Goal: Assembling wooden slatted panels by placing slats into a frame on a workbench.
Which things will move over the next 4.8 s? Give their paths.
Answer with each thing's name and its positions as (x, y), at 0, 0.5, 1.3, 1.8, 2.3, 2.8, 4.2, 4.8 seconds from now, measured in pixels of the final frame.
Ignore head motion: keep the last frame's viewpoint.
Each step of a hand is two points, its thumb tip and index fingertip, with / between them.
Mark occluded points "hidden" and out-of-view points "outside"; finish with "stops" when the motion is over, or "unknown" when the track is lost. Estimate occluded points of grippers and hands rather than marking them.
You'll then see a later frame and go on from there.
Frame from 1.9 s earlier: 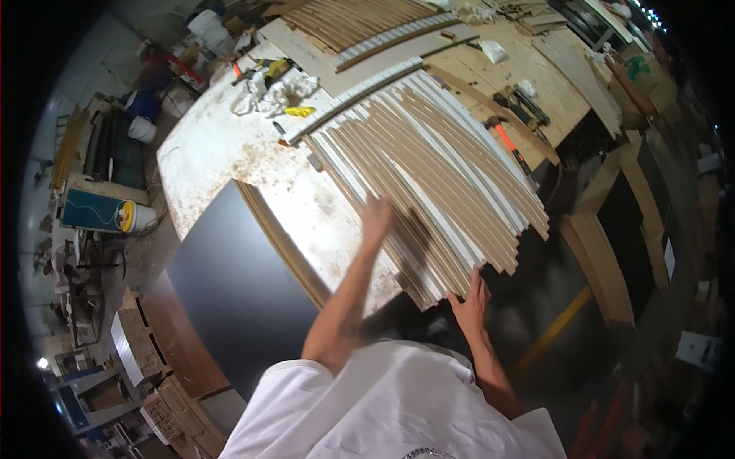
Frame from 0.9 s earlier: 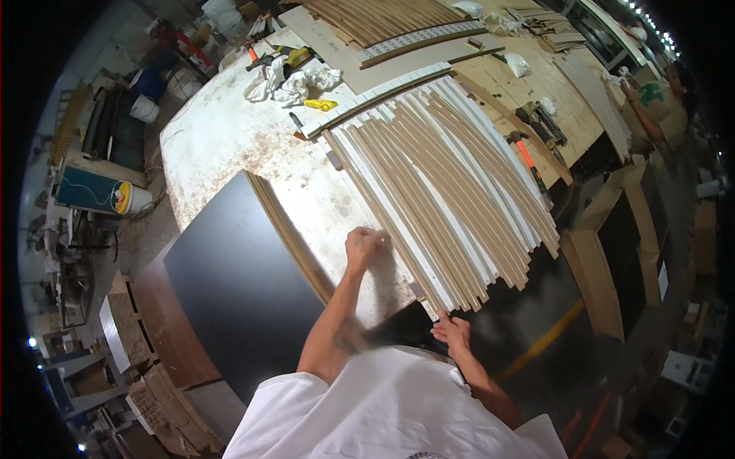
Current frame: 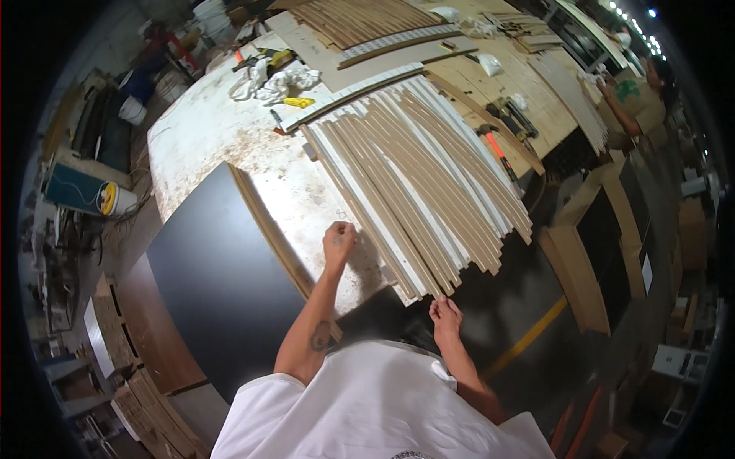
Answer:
light wooden slat: (381, 203) (372, 216) (365, 214) (358, 209) (367, 212) hidden hidden hidden
light wooden slat: hidden hidden hidden hidden (390, 205) (388, 208) (370, 208) (366, 209)
left hand: (349, 225)/(349, 227) (368, 221)/(349, 218) (364, 212)/(342, 212) (350, 197)/(336, 205) (360, 224)/(345, 225) (362, 222)/(347, 224) (361, 194)/(330, 203) (360, 203)/(335, 211)
right hand: (440, 297)/(437, 299) (439, 313)/(437, 314) (433, 305)/(431, 309) (422, 291)/(419, 296) (451, 297)/(446, 296) (455, 297)/(450, 296) (435, 294)/(432, 301) (455, 284)/(448, 286)

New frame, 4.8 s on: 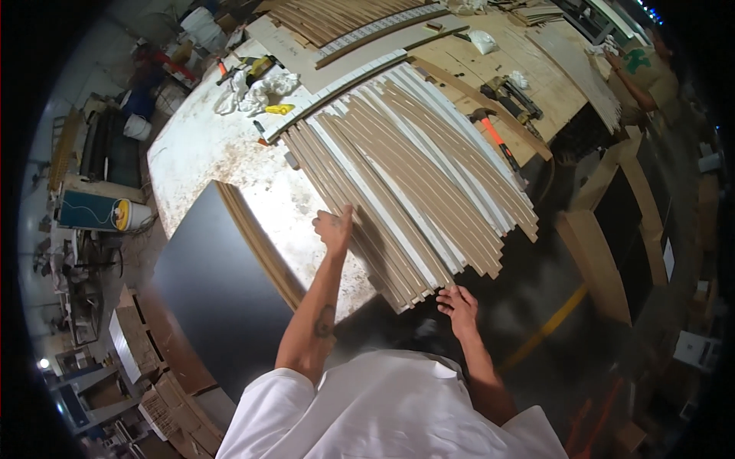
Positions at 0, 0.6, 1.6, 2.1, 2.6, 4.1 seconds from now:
light wooden slat: (386, 201) (380, 221) (366, 200) (369, 207) hidden hidden
light wooden slat: hidden hidden (393, 193) (393, 193) (387, 213) hidden
left hand: (349, 207)/(326, 216) (365, 207)/(318, 201) (348, 182)/(297, 196) (319, 209)/(298, 212) (368, 205)/(319, 195) (366, 197)/(331, 180)
right hand: (453, 288)/(447, 290) (452, 315)/(447, 314) (437, 288)/(439, 296) (473, 276)/(465, 275) (458, 301)/(449, 303) (495, 280)/(487, 278)

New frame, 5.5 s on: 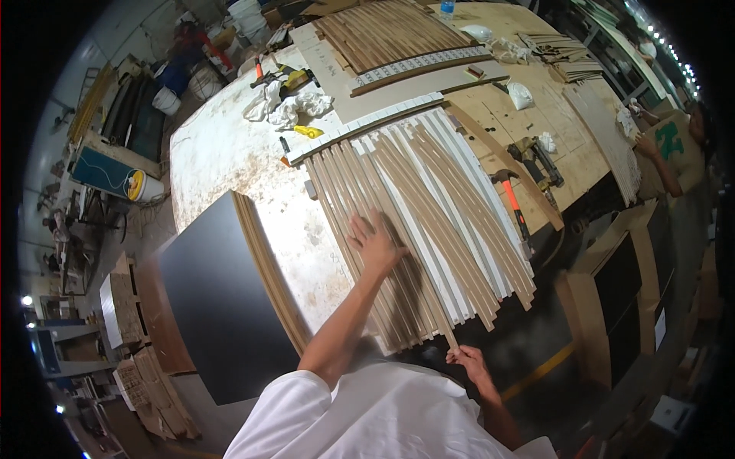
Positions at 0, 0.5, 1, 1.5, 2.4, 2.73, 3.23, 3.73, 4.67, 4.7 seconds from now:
light wooden slat: hidden hidden (439, 239) (436, 239) (417, 249) (414, 245) (416, 229) (418, 233) hidden hidden
left hand: (407, 251)/(371, 211) (403, 243)/(362, 206) (396, 223)/(350, 186) (377, 241)/(346, 212) (421, 257)/(394, 218) (416, 251)/(384, 212) (404, 226)/(372, 189) (402, 243)/(379, 213) (429, 238)/(422, 213) (430, 237)/(423, 212)
right hand: (456, 351)/(449, 354) (453, 345)/(447, 350) (445, 329)/(446, 337) (491, 329)/(486, 326) (460, 344)/(466, 339) (461, 342)/(463, 337) (451, 321)/(457, 317) (494, 307)/(487, 309) (483, 330)/(476, 335) (482, 330)/(476, 335)

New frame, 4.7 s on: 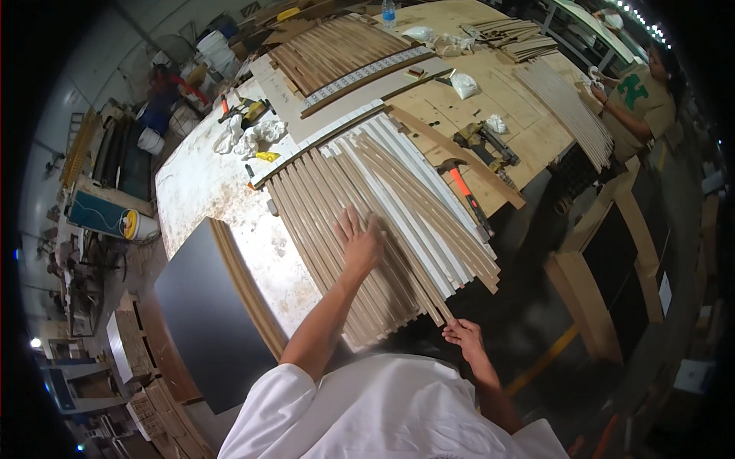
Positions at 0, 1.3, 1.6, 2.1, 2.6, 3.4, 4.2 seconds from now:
light wooden slat: (393, 235) (384, 218) (384, 226) (380, 223) (379, 222) hidden hidden
light wooden slat: hidden hidden hidden hidden (429, 215) (429, 215) (403, 234)
left hand: (382, 236)/(373, 214) (370, 219)/(359, 203) (366, 239)/(356, 223) (374, 256)/(371, 235) (382, 253)/(379, 234) (372, 247)/(368, 232) (404, 251)/(400, 240)
right hand: (454, 320)/(449, 326) (440, 314)/(434, 316) (429, 313)/(437, 311) (430, 314)/(436, 310) (433, 313)/(437, 312) (500, 298)/(493, 301) (466, 321)/(464, 319)

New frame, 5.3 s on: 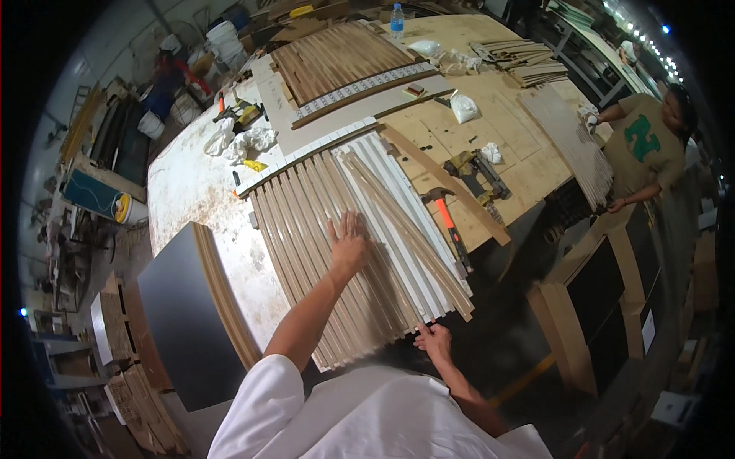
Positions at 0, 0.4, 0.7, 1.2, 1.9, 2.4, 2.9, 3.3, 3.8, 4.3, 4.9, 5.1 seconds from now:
light wooden slat: (405, 226) (405, 226) (405, 226) (393, 245) (386, 253) (382, 236) (388, 236) hidden hidden hidden hidden hidden
light wooden slat: (413, 226) (413, 226) (413, 226) (413, 226) (413, 226) (413, 226) (410, 229) (395, 237) (396, 235) (398, 232) (389, 224) (388, 220)
left hand: (374, 241)/(361, 222) (365, 239)/(357, 228) (382, 277)/(377, 264) (396, 277)/(393, 258) (394, 269)/(389, 250) (383, 238)/(376, 226) (387, 260)/(384, 246) (393, 265)/(390, 247) (399, 261)/(397, 244) (400, 252)/(395, 243) (391, 243)/(384, 237) (334, 276)/(329, 265)
right hand: (420, 325)/(422, 336) (419, 323)/(421, 334) (461, 328)/(453, 330) (449, 336)/(443, 337) (439, 345)/(434, 348) (429, 319)/(432, 324) (458, 316)/(464, 309) (442, 335)/(448, 330) (444, 335)/(448, 327) (443, 333)/(462, 323) (435, 312)/(443, 313) (436, 313)/(442, 317)

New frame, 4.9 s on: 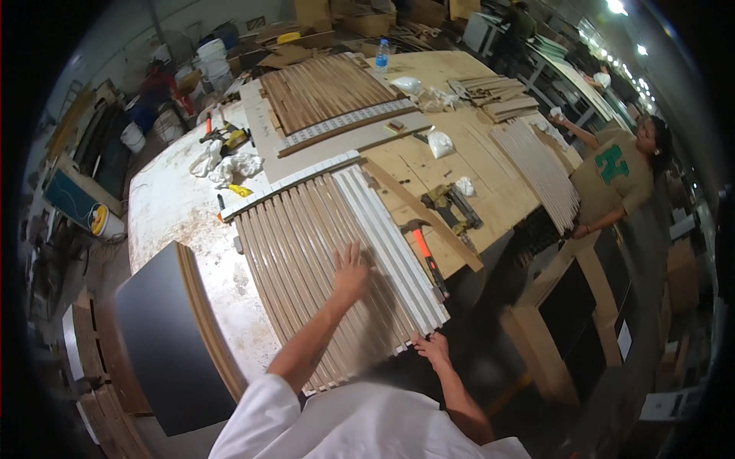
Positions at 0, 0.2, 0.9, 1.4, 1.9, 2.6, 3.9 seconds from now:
left hand: (372, 271)/(365, 265) (317, 302)/(313, 291) (271, 329)/(252, 324) (269, 327)/(251, 322) (269, 330)/(252, 325) (263, 331)/(247, 324) (391, 419)/(397, 419)
right hand: (415, 336)/(422, 336) (416, 337)/(421, 340) (458, 267)/(455, 279) (457, 271)/(453, 284) (459, 276)/(458, 281) (450, 281)/(447, 288) (438, 339)/(436, 332)

